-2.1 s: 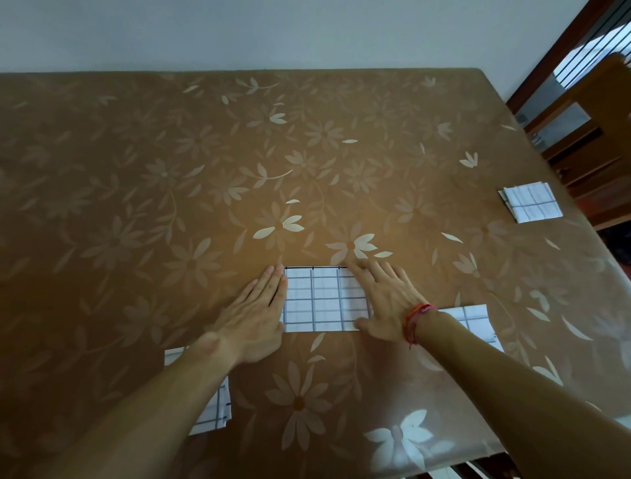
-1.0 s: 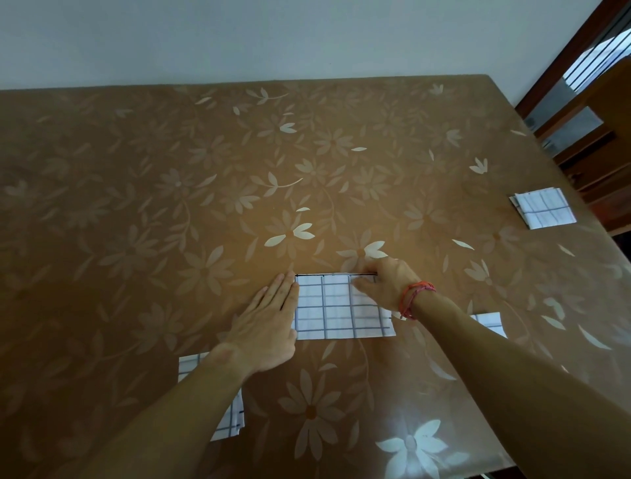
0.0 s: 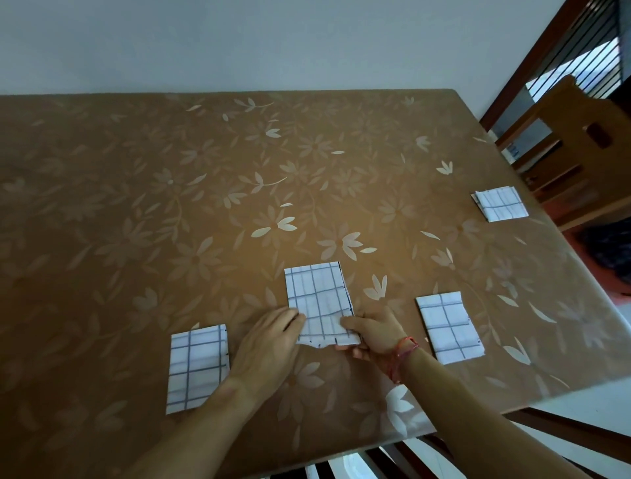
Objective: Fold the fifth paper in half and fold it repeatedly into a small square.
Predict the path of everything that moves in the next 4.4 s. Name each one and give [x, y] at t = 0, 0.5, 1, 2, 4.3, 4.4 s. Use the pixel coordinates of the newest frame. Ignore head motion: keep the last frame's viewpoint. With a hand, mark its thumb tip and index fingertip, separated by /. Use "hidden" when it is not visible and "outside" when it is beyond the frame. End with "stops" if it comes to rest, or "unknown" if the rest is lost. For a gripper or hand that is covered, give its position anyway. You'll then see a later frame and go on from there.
white checked folded paper: [320, 304] [319, 325] [319, 310] [320, 298] [315, 311] [312, 309]
left hand: [290, 351]/[299, 319] [290, 367]/[295, 336] [290, 323]/[290, 310] [285, 314]/[287, 284] [288, 300]/[298, 282] [298, 296]/[299, 278]
right hand: [340, 321]/[339, 329] [343, 372]/[338, 333] [338, 326]/[345, 316] [295, 309]/[292, 279] unknown

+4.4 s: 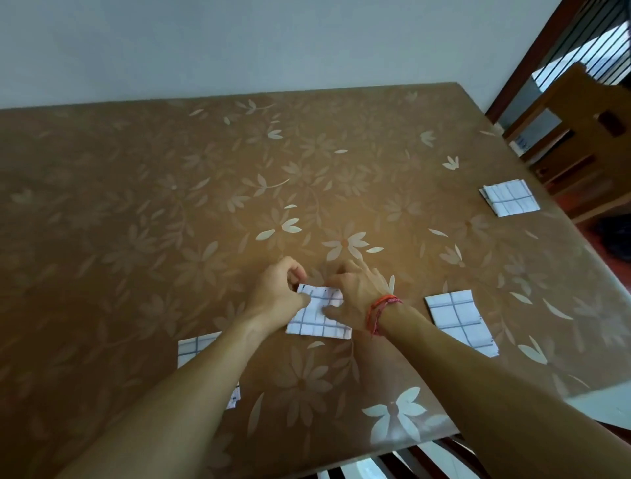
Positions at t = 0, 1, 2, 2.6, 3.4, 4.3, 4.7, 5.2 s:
white checked folded paper: [319, 311] [217, 294] hidden hidden hidden hidden outside outside
left hand: [304, 298]/[305, 279] [161, 264]/[148, 251] unknown
right hand: [324, 298]/[333, 291] [296, 253]/[293, 245] unknown

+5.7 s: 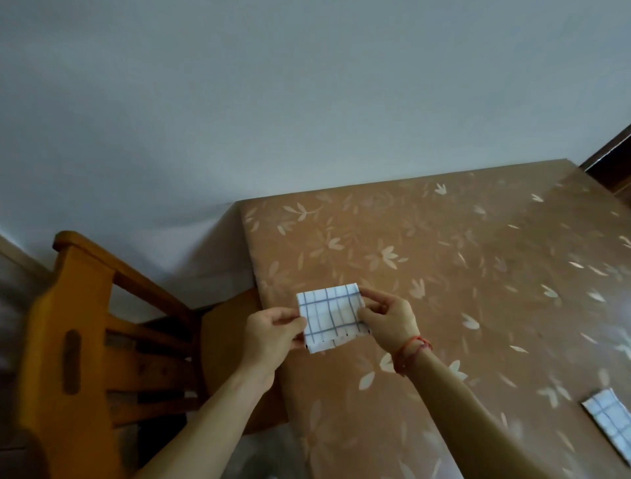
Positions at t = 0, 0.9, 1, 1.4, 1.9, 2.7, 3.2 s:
white checked folded paper: [332, 317] [328, 261] stops
left hand: [304, 321]/[303, 315] [306, 264]/[305, 261] [307, 261]/[305, 259] [312, 256]/[309, 243] [308, 270]/[307, 252] [305, 295]/[306, 277] [304, 254]/[310, 250]
right hand: [361, 310]/[353, 288] [353, 260]/[344, 249] [351, 259]/[345, 248] [329, 258]/[327, 242] [326, 263]/[328, 240] [335, 277]/[343, 252] [352, 244]/[352, 258]

